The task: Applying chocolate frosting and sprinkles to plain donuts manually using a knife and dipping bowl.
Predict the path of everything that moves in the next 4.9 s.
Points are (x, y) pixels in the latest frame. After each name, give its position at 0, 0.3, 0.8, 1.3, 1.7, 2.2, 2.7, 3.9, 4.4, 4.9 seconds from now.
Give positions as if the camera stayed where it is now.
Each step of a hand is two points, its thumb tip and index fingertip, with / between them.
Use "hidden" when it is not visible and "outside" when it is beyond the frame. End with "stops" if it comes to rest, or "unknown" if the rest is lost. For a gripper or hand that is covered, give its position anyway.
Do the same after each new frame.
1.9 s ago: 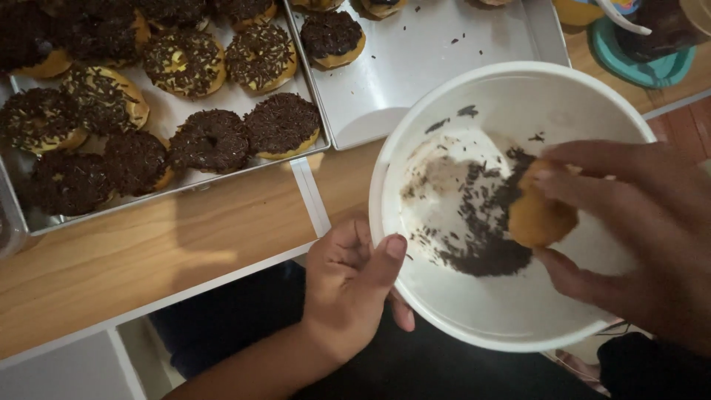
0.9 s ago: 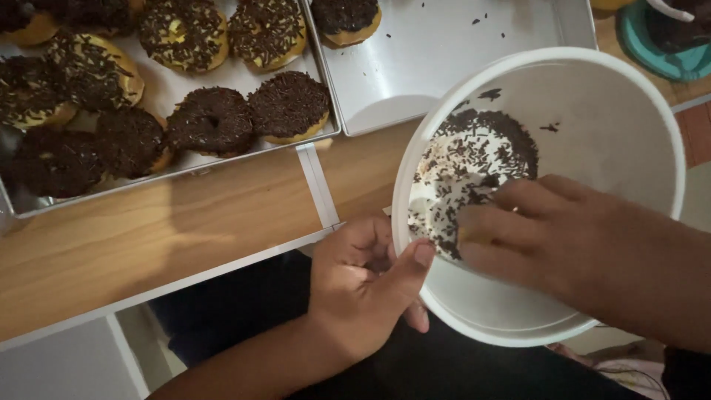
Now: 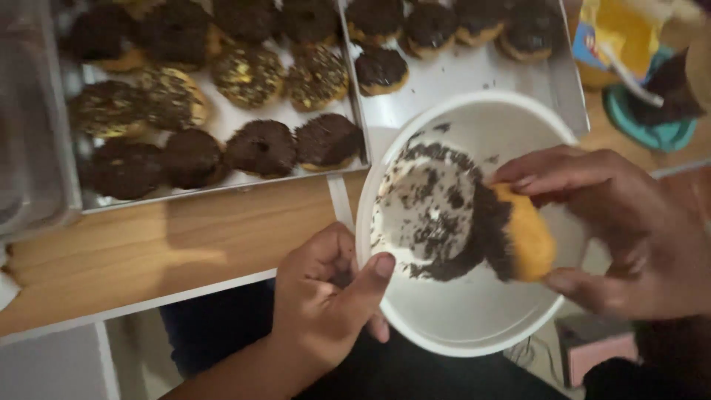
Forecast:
white plastic bowl of chocolate sprinkles: (472, 222) (403, 256) (377, 280) (271, 277) (274, 278) (252, 198) outside outside stops
chocolate sprinkle donut: (513, 231) (505, 217) (576, 194) (503, 80) (455, 74) (445, 74) stops
crumpled white tissue: (7, 278) (7, 278) (7, 278) (7, 278) (7, 278) (7, 278) (7, 278) (7, 278) outside (80, 283)
left hand: (390, 258)/(354, 287) (332, 282)/(295, 308) (296, 307)/(273, 327) (155, 350)/(166, 335) (155, 356)/(150, 378) (57, 296)/(102, 279) outside (174, 317)/(154, 289) outside (108, 334)/(51, 315)
right hand: (546, 281)/(519, 188) (579, 200)/(479, 179) (645, 164)/(525, 143) (528, 83)/(497, 63) (488, 47)/(464, 49) (537, 89)/(525, 49) (616, 184)/(621, 137) unknown

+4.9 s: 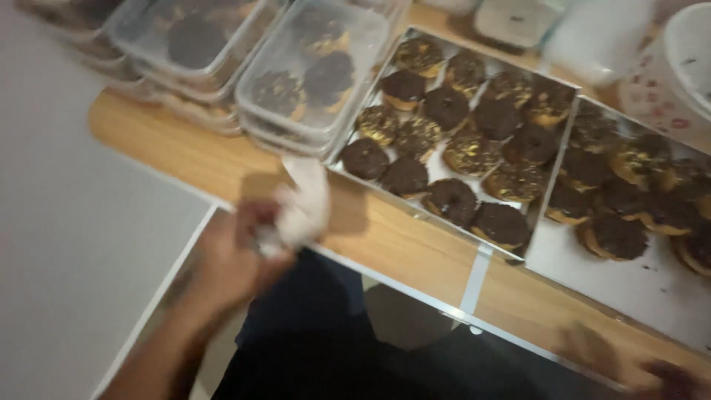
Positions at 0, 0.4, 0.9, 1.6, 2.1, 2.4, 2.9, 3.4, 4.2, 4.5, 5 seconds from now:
crumpled white tissue: (300, 207) (477, 327) (480, 294) (507, 296) (486, 311) (550, 319) (471, 304) (493, 308) (471, 298) (476, 299) (489, 307)
left hand: (290, 247)/(281, 213) (461, 333)/(468, 310) (466, 294)/(475, 294) (479, 289)/(486, 278) (479, 314)/(483, 280) (468, 278)/(498, 278) (461, 314)/(476, 289) (488, 319)/(492, 310) (446, 259)/(472, 287) (448, 261)/(477, 280) (495, 324)/(471, 316)

